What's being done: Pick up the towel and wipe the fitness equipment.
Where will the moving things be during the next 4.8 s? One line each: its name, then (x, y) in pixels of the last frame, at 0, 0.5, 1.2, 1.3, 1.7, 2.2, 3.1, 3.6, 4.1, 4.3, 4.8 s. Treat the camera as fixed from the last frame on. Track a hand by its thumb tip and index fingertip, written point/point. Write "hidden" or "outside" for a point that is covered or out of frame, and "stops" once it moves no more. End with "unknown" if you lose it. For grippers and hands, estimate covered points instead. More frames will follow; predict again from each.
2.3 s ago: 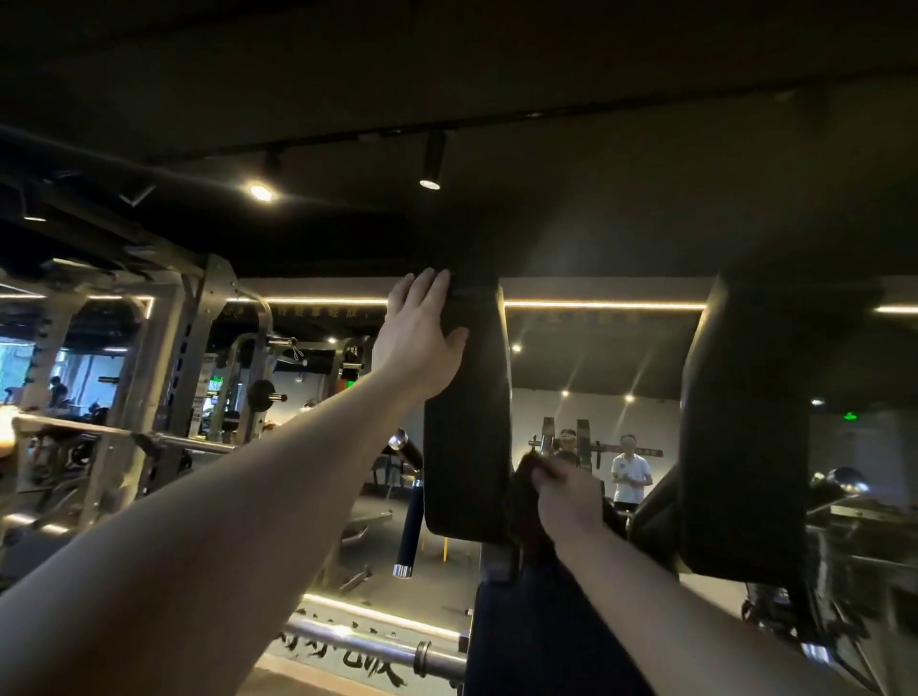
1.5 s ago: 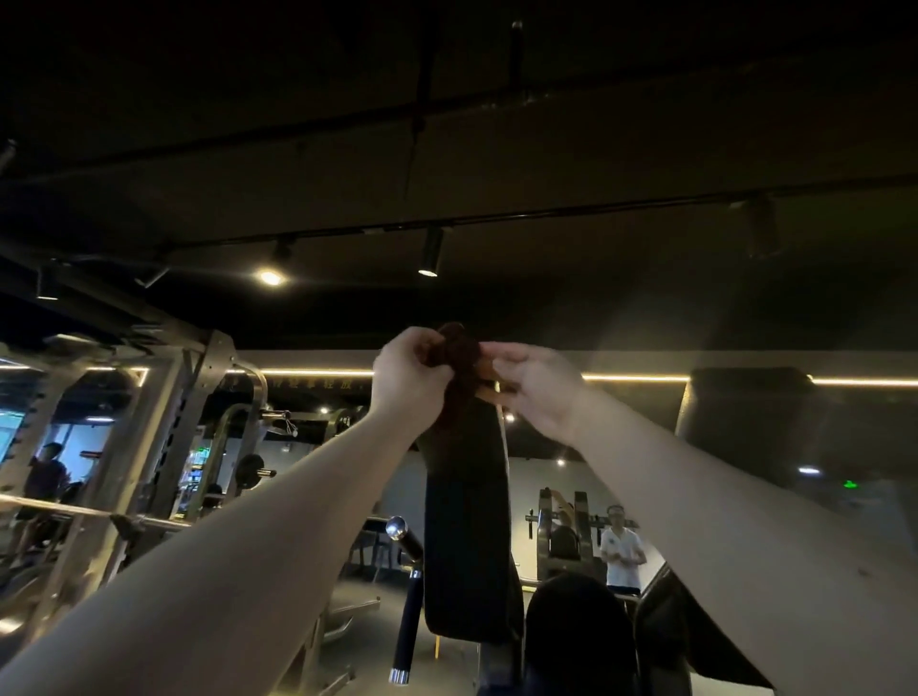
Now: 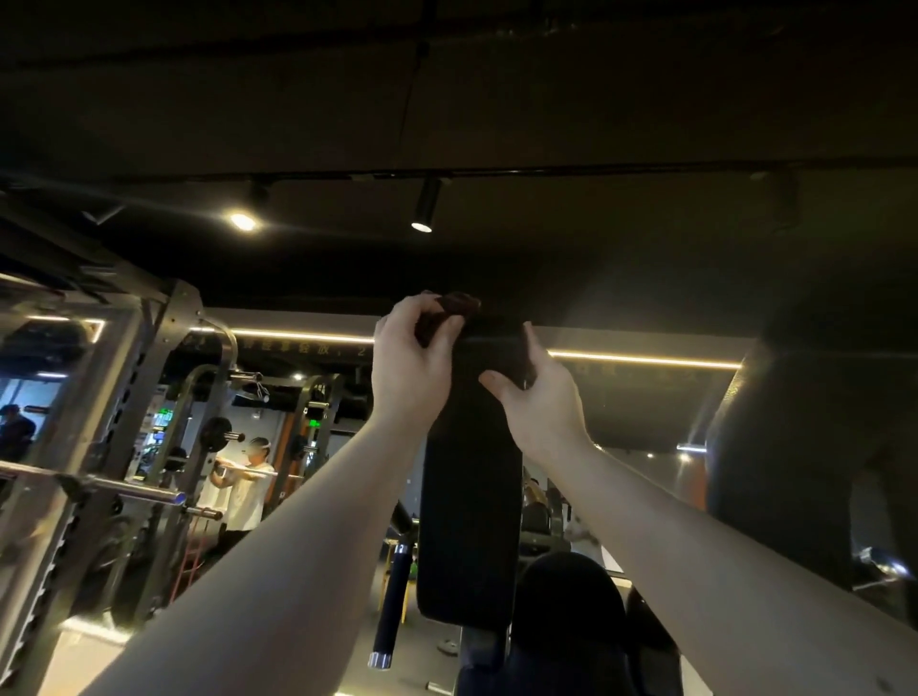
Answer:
dark red towel: (448, 311) (422, 316) (417, 456) (415, 497) (411, 532) (512, 655) outside hidden hidden hidden hidden
left hand: (454, 321)/(449, 309) (414, 342)/(415, 322) (420, 463)/(427, 450) (413, 508)/(421, 497) (414, 537)/(418, 520) (483, 636)/(456, 625) outside unknown
right hand: (485, 373)/(525, 321) (493, 409)/(504, 381) (494, 485)/(510, 443) (490, 485)/(511, 443) (498, 559)/(501, 533) (542, 636)/(531, 639) outside outside unknown

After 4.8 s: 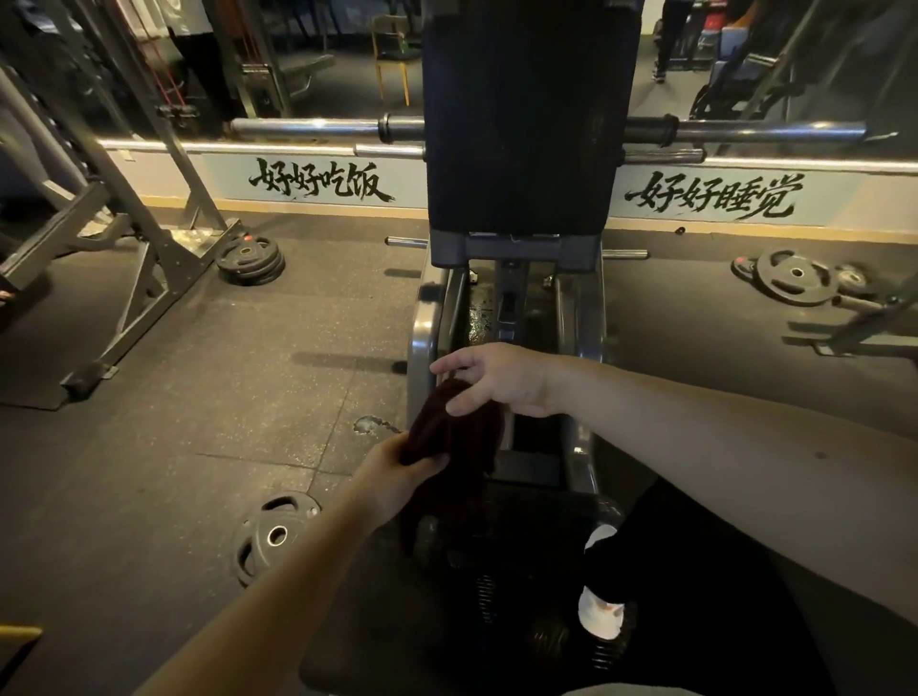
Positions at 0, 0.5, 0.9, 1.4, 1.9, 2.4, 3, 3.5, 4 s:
dark red towel: (453, 452) (432, 481) (423, 498) (416, 498) (430, 478) (437, 490) (416, 462) (435, 398) (499, 223)
left hand: (451, 459)/(449, 447) (438, 441)/(438, 442) (411, 448)/(414, 442) (390, 457)/(392, 453) (371, 449)/(367, 451) (387, 467)/(349, 443) (367, 445)/(361, 455) (453, 392)/(441, 382) (499, 199)/(504, 200)
right hand: (453, 412)/(432, 372) (479, 452)/(488, 443) (466, 501)/(454, 518) (481, 478)/(469, 463) (497, 418)/(495, 408) (490, 438)/(498, 420) (457, 439)/(478, 456) (454, 331)/(431, 386) (509, 198)/(495, 227)

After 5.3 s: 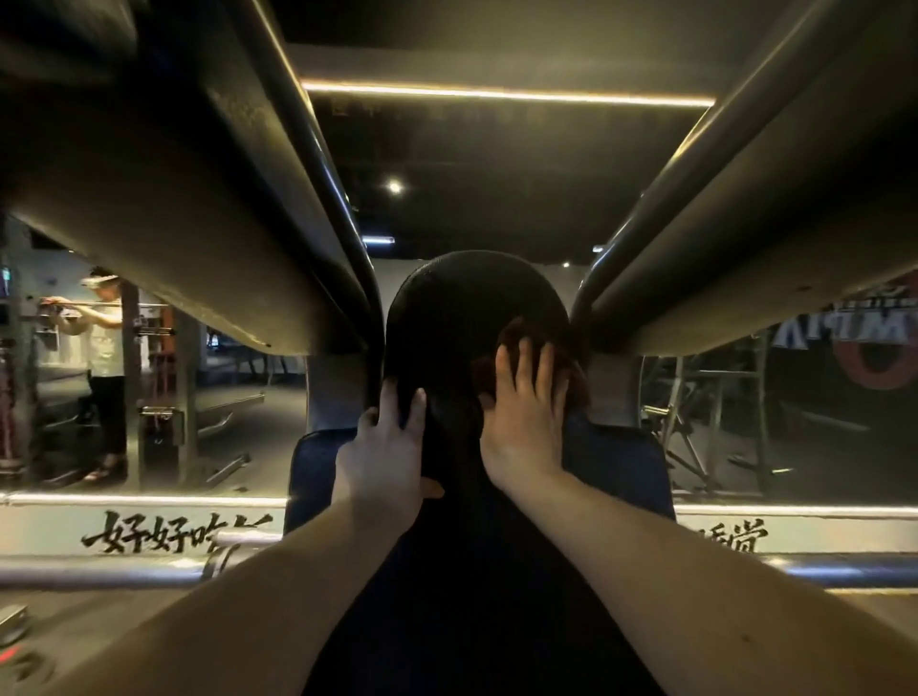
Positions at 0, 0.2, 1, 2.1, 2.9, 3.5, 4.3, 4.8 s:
dark red towel: (528, 369) (517, 344) (473, 268) (523, 451) (435, 308) (508, 446) outside hidden
left hand: (437, 477)/(418, 375) (434, 480)/(418, 378) (439, 477)/(420, 378) (439, 480)/(419, 380) (392, 512)/(352, 419) (391, 509)/(349, 423) outside unknown
right hand: (485, 391)/(506, 340) (465, 367)/(495, 314) (441, 307)/(451, 260) (504, 511)/(494, 449) (411, 353)/(407, 310) (474, 506)/(479, 444) outside unknown

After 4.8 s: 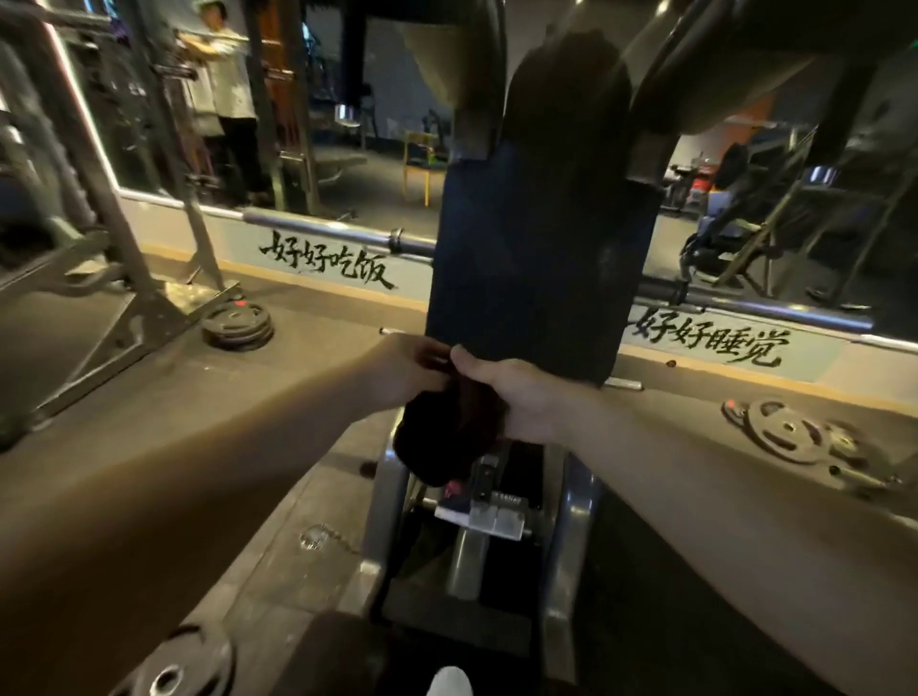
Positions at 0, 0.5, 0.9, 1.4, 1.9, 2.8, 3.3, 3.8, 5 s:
dark red towel: (449, 423) (460, 440) (505, 405) (529, 354) (556, 333) (619, 198) (602, 246) (631, 190) (580, 345)
left hand: (453, 390)/(465, 372) (449, 416)/(457, 406) (504, 389)/(507, 382) (537, 343)/(535, 321) (564, 316)/(564, 294) (553, 286)/(563, 222) (552, 283)/(561, 228) (552, 294)/(557, 245) (548, 321)/(552, 275)
right hand: (449, 360)/(435, 386) (500, 428)/(492, 428) (543, 383)/(540, 378) (544, 329)/(537, 327) (573, 316)/(570, 310) (613, 201)/(621, 178) (590, 260)/(597, 233) (627, 204)/(640, 174) (567, 375)/(563, 351)

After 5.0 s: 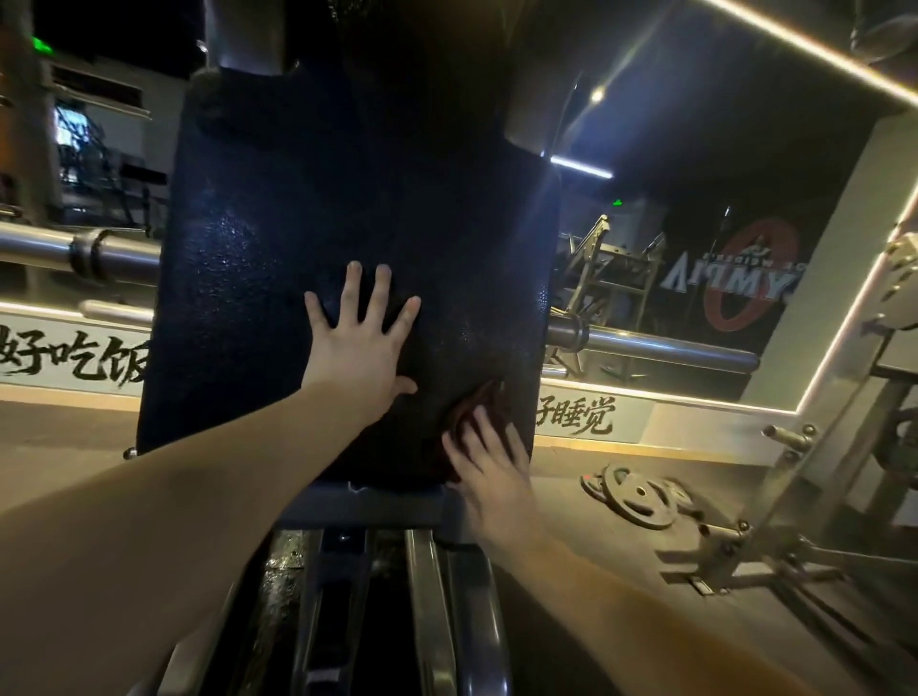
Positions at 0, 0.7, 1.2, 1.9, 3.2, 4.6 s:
dark red towel: (475, 416) (447, 358) (416, 190) (371, 213) (293, 362) (286, 143)
left hand: (416, 377)/(415, 289) (372, 385)/(352, 286) (312, 376)/(271, 260) (284, 372)/(269, 266) (256, 364)/(227, 329) (266, 151)/(281, 124)
right hand: (460, 477)/(447, 431) (430, 409)/(418, 363) (412, 219)/(406, 168) (375, 243)/(351, 197) (326, 344)/(306, 339) (359, 242)/(383, 182)

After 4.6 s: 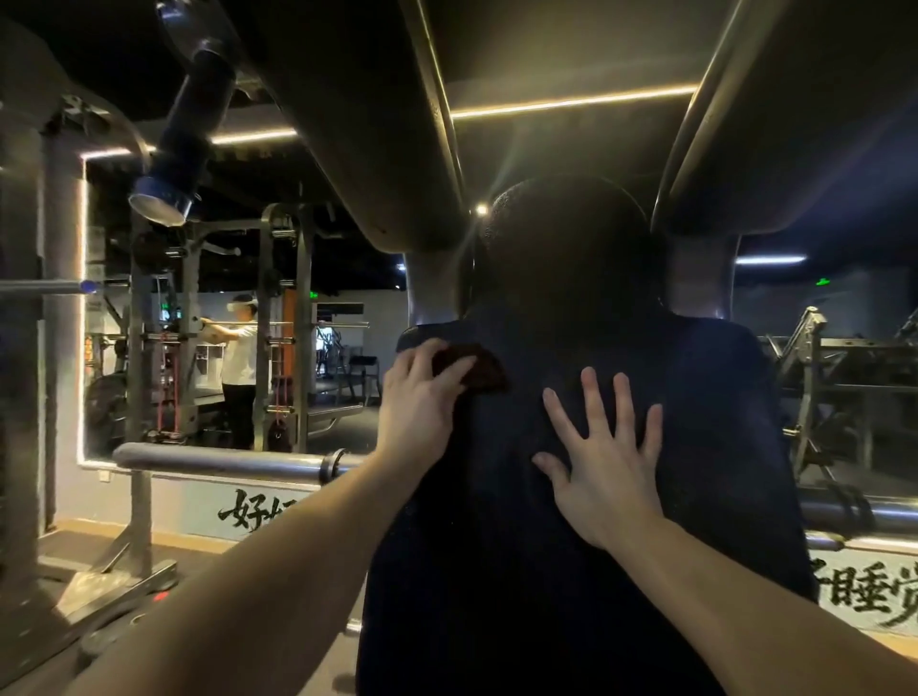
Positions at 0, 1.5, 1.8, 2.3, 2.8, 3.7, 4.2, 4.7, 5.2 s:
dark red towel: (466, 370) (466, 497) (451, 385) (418, 419) (406, 613) (438, 650) (361, 445) (402, 382) (370, 589)
left hand: (452, 381)/(461, 356) (472, 523)/(463, 491) (442, 400)/(436, 379) (415, 442)/(409, 420) (416, 658)/(416, 628) (430, 690)/(430, 649) (350, 460)/(356, 443) (392, 405)/(390, 384) (365, 621)/(376, 600)
right hand: (539, 448)/(553, 386) (529, 458)/(546, 400) (525, 464)/(545, 407) (527, 465)/(547, 409) (480, 546)/(494, 475) (486, 561)/(491, 494) (445, 515)/(467, 446) (445, 522)/(468, 454) (445, 521)/(470, 455)

